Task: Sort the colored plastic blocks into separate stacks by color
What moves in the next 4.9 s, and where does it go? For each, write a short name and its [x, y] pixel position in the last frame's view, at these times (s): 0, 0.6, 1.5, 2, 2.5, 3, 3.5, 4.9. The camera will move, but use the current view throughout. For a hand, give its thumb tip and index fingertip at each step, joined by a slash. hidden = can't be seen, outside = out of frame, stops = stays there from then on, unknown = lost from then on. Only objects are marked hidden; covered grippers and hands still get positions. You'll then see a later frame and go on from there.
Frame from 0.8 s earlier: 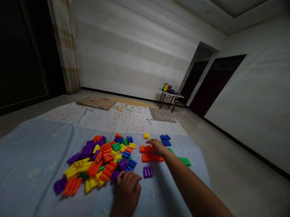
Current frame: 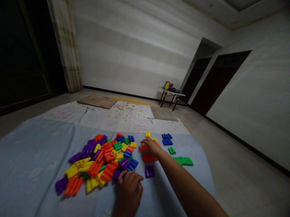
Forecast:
left hand: [138, 183]/[143, 182] [138, 182]/[144, 182] [139, 182]/[143, 180] [139, 182]/[143, 181] [140, 182]/[143, 180] [139, 182]/[143, 181] [139, 182]/[143, 181] [125, 166]/[125, 156]
right hand: [144, 152]/[141, 143] [153, 142]/[151, 137] [165, 153]/[161, 148] [165, 158]/[162, 156] [156, 160]/[152, 155] [162, 159]/[157, 153] [167, 163]/[161, 157] [173, 179]/[169, 178]

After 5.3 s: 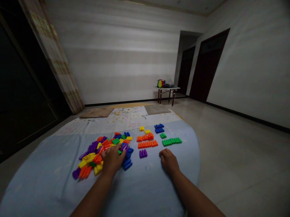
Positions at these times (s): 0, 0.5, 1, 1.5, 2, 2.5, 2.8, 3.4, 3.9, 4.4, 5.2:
purple three-tube block: [124, 147] [145, 163] stops
blue three-tube block: [127, 165] [127, 165] [127, 165] [127, 165] [127, 165] [127, 165] [127, 165] [129, 163] [133, 166] [134, 168] [138, 167]
left hand: [125, 150]/[123, 145] [147, 165]/[143, 158] [146, 166]/[144, 159] [132, 157]/[133, 156] [130, 157]/[131, 156] [126, 155]/[127, 153] [125, 157]/[125, 155] [131, 164]/[129, 160] [135, 170]/[135, 158] [132, 173]/[135, 163] [135, 162]/[135, 159]

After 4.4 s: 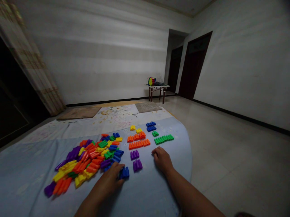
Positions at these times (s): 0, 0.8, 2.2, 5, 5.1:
blue three-tube block: [124, 173] [128, 172] [129, 167] [154, 123] [154, 123]
left hand: [121, 179]/[126, 167] [124, 166]/[125, 162] [121, 165]/[124, 163] unknown
right hand: [156, 155]/[152, 155] [157, 155]/[153, 155] [129, 176]/[125, 164] [157, 121]/[157, 124] [152, 124]/[152, 126]

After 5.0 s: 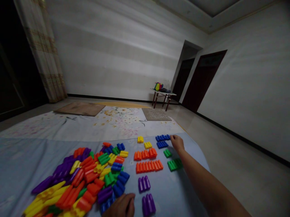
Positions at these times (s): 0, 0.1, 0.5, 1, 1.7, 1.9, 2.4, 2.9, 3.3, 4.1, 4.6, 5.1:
small blue block: [125, 175] [125, 175] [125, 175] [125, 175] [166, 141] [167, 136] [161, 137] stops
green plastic block: hidden hidden hidden hidden [119, 174] [119, 174] [119, 174] [119, 174] [120, 171] [169, 173] [176, 178] [176, 162]
right hand: [171, 136]/[170, 139] [167, 139]/[166, 142] [134, 174]/[133, 170] [129, 178]/[127, 177] [165, 141]/[165, 141] [168, 138]/[167, 138] [162, 138]/[162, 139] [129, 167]/[127, 163] [125, 170]/[125, 168] [176, 174]/[176, 176] [177, 184]/[179, 175] [176, 167]/[178, 161]

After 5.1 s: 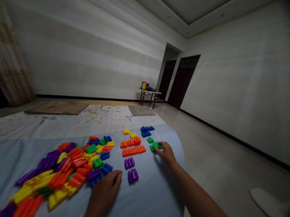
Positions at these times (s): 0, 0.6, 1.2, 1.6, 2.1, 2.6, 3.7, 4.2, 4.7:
green plastic block: [98, 163] [98, 163] [97, 163] [113, 155] [147, 160] [147, 161] [162, 144] stops
left hand: [119, 175]/[123, 174] [120, 176]/[123, 176] [120, 179]/[123, 173] [121, 178]/[124, 177] [121, 177]/[124, 177] [121, 176]/[124, 175] [121, 175]/[123, 176] [125, 183]/[129, 182] [124, 181]/[127, 181]
right hand: [156, 149]/[158, 144] [142, 154]/[141, 152] [95, 167]/[99, 160] [112, 160]/[112, 154] [148, 163]/[147, 159] [149, 166]/[149, 161] [162, 145]/[163, 144] [165, 147]/[164, 145] [167, 146]/[166, 144]

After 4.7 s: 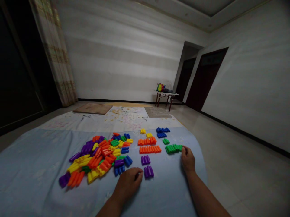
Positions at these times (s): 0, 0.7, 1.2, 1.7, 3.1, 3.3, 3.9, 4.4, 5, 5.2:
purple two-tube block: [119, 163] [119, 163] [119, 163] [119, 164] [158, 162] [155, 158] [152, 158] [151, 159] hidden hidden
left hand: [141, 174]/[144, 175] [140, 180]/[142, 177] [141, 178]/[142, 178] unknown
right hand: [183, 148]/[182, 147] [183, 149]/[182, 148] [180, 149]/[180, 147] [123, 165]/[118, 160] [161, 166]/[159, 159] [155, 161]/[156, 156] [155, 160]/[155, 157] [150, 176]/[152, 171] [144, 160]/[143, 159] [135, 164]/[133, 159]

